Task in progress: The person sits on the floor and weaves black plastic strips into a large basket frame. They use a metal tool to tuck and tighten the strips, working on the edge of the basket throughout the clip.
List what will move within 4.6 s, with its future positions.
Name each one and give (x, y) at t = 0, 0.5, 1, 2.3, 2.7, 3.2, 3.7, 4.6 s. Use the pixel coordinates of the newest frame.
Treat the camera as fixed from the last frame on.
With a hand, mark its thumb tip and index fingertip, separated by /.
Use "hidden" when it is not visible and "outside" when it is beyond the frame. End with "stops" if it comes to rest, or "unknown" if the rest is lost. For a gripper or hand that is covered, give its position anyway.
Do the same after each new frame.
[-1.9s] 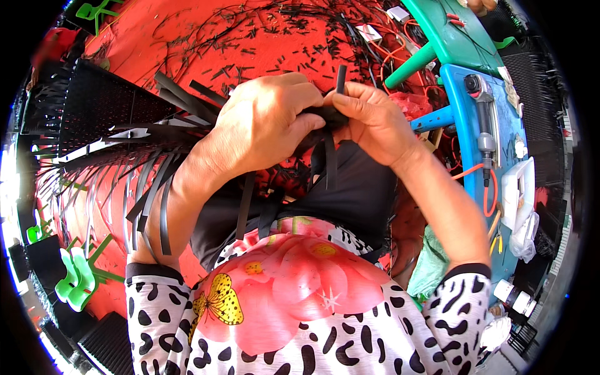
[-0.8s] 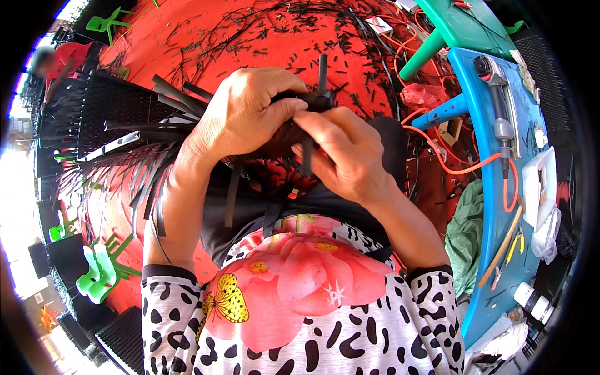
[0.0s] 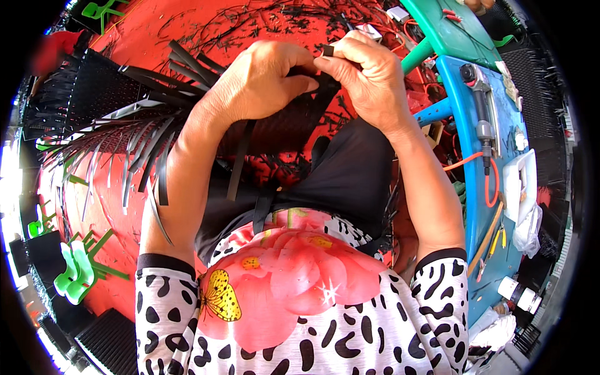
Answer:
black woven basket frame: (206, 124) (217, 125) (250, 104) (253, 95) (253, 101) stops
black plastic strip: (327, 53) (335, 63) (338, 60) (349, 50) (343, 59) (345, 56) (344, 49) (343, 49)
left hand: (307, 82)/(311, 70) (316, 86)/(309, 73) (332, 54)/(321, 49) (339, 46)/(329, 34) (334, 53)/(322, 37) (336, 47)/(322, 33) stops
right hand: (317, 65)/(329, 61) (345, 71)/(354, 55) (335, 69)/(348, 65) (343, 52)/(363, 33) (336, 65)/(347, 67) (341, 61)/(350, 62) (334, 60)/(345, 66) (333, 58)/(341, 62)

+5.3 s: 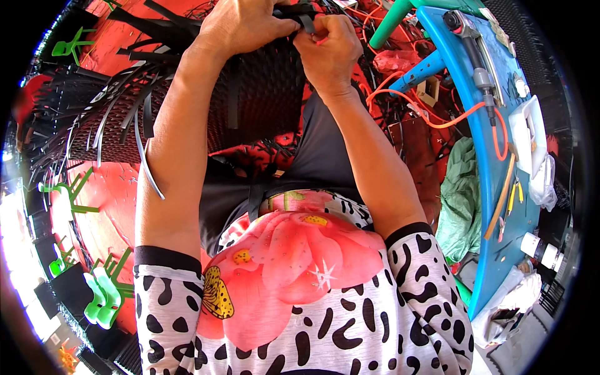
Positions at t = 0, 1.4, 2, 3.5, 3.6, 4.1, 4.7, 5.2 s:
black woven basket frame: (220, 96) (224, 99) (226, 107) (187, 119) (188, 119) (182, 126) (178, 127) (173, 129)
black plastic strip: (307, 24) (295, 26) (294, 26) (293, 75) (286, 84) (286, 105) (291, 100) (305, 90)
left hand: (290, 23)/(281, 11) (289, 30)/(282, 19) (295, 34)/(276, 22) (281, 63)/(268, 44) (277, 66)/(269, 48) (284, 66)/(279, 55) (271, 65)/(276, 47) (267, 58)/(272, 47)
right hand: (304, 29)/(314, 28) (299, 33)/(303, 32) (294, 47)/(303, 37) (279, 21)/(283, 36) (279, 23)/(279, 36) (287, 33)/(290, 48) (291, 26)/(290, 38) (294, 24)/(292, 36)

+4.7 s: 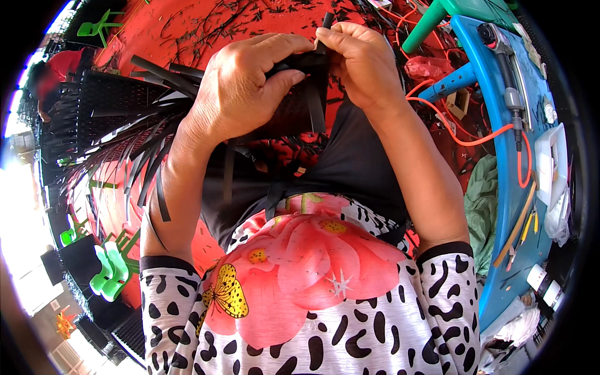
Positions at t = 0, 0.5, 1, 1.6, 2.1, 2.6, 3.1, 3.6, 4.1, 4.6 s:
black woven basket frame: (197, 124) (192, 124) (191, 127) (193, 118) (194, 119) (193, 119) (200, 115) stops
black plastic strip: (315, 105) (323, 96) (323, 95) (306, 25) (300, 21) (305, 36) (308, 42) (322, 61) (309, 97) (309, 95)
left hand: (295, 68)/(302, 48) (292, 59)/(297, 48) (295, 58)/(299, 48) (294, 59)/(297, 47) (302, 68)/(295, 52) (302, 67)/(295, 54) (298, 69)/(291, 55) (300, 70)/(294, 55) (290, 66)/(293, 57) (313, 61)/(288, 76)
right hand: (319, 27)/(318, 40) (322, 25)/(319, 37) (334, 74)/(324, 60) (315, 34)/(323, 40) (313, 32)/(315, 41) (331, 6)/(330, 12) (312, 29)/(309, 37) (333, 49)/(310, 50) (325, 56)/(307, 59) (326, 56)/(307, 60)

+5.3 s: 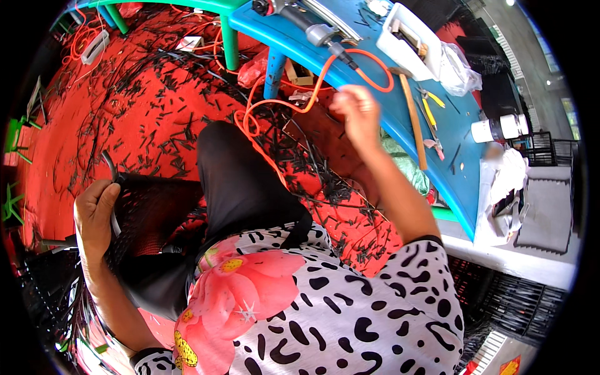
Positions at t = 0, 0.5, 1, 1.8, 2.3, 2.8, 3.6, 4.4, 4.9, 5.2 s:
black woven basket frame: (145, 225) (115, 249) (104, 269) (102, 265) (103, 265) (104, 266) (104, 266) (105, 267) (104, 263) (102, 262)
pointed metal weaving tool: (434, 139) (431, 150) (239, 170) (153, 232) (146, 249) (149, 241) (155, 228) (150, 232) (154, 208) (156, 205)
black plastic strip: (114, 220) (127, 210) (142, 200) (142, 200) (142, 200) (142, 200) (142, 200) (142, 200) (144, 194) (142, 201)
left hand: (113, 184)/(114, 198) (104, 185)/(111, 184) (116, 186)/(119, 179) (113, 189)/(116, 181) (112, 189)/(116, 180) (112, 189)/(117, 182) (113, 190)/(118, 183) (112, 190)/(117, 182) (122, 176)/(120, 192) (122, 174)/(121, 193)
right hand: (339, 95)/(338, 91) (428, 128)/(430, 125) (264, 167)/(261, 163) (164, 230)/(160, 229) (155, 235)/(147, 234) (156, 231)/(149, 225) (164, 229)/(157, 224) (158, 230)/(150, 222) (164, 208)/(154, 197) (166, 207)/(153, 196)

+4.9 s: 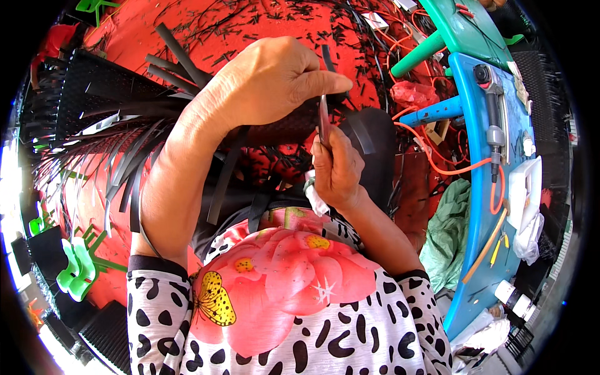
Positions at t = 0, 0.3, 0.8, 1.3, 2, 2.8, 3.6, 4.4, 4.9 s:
black woven basket frame: (202, 129) (204, 127) (207, 122) (214, 118) (207, 116) (195, 117) (203, 126) (199, 130) (191, 130)
pointed metal weaving tool: (324, 141) (323, 139) (349, 137) (362, 89) (362, 81) (355, 88) (349, 81) (337, 81) (351, 98)
black plastic strip: (359, 131) (350, 133) (323, 138) (322, 138) (324, 140) (323, 138) (326, 134) (310, 137) (303, 137)
left hand: (332, 83)/(303, 89) (334, 82)/(304, 92) (325, 87)/(300, 97) (322, 87)/(299, 98) (310, 88)/(301, 89) (307, 85)/(304, 86) (274, 53)/(287, 42) (319, 88)/(291, 93) (312, 72)/(285, 91)
right hand: (317, 144)/(320, 127) (315, 144)/(321, 125) (342, 140)/(342, 133) (341, 88)/(325, 83) (332, 86)/(326, 89) (322, 72)/(330, 82) (305, 79)/(324, 87) (295, 79)/(317, 94) (323, 86)/(309, 83)

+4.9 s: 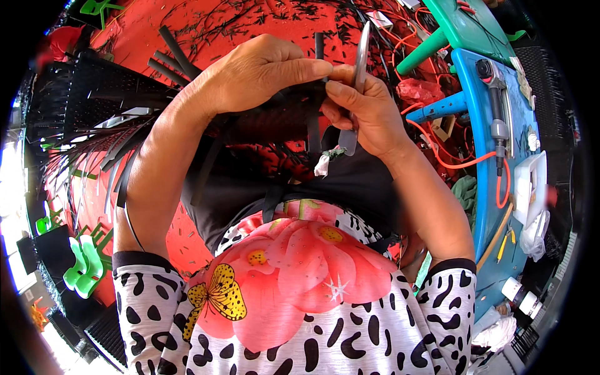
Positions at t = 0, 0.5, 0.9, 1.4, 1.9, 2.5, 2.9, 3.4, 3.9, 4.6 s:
black woven basket frame: (206, 122) (205, 120) (199, 120) (205, 118) (210, 116) (182, 123) (170, 122) (171, 134) (182, 123) (193, 123)
pointed metal weaving tool: (357, 91) (350, 85) (344, 88) (339, 73) (341, 78) (359, 103) (354, 138) (352, 103) (370, 91) (384, 59)
black plastic strip: (314, 127) (303, 129) (289, 136) (280, 136) (299, 104) (319, 101) (308, 97) (322, 60) (345, 45) (338, 56)
left hand: (320, 67)/(295, 85) (316, 73)/(291, 84) (309, 82)/(282, 93) (307, 82)/(275, 92) (307, 64)/(293, 62) (307, 66)/(304, 70) (326, 72)/(309, 70) (315, 69)/(304, 71) (321, 74)/(309, 82) (316, 83)/(291, 81)
right hand: (331, 80)/(318, 77) (314, 85)/(306, 83) (304, 95)/(300, 83) (301, 55)/(311, 75) (307, 32)/(319, 47) (321, 96)/(317, 74) (318, 99)/(309, 94) (320, 72)/(329, 94) (345, 56)/(342, 77) (333, 50)/(335, 62)

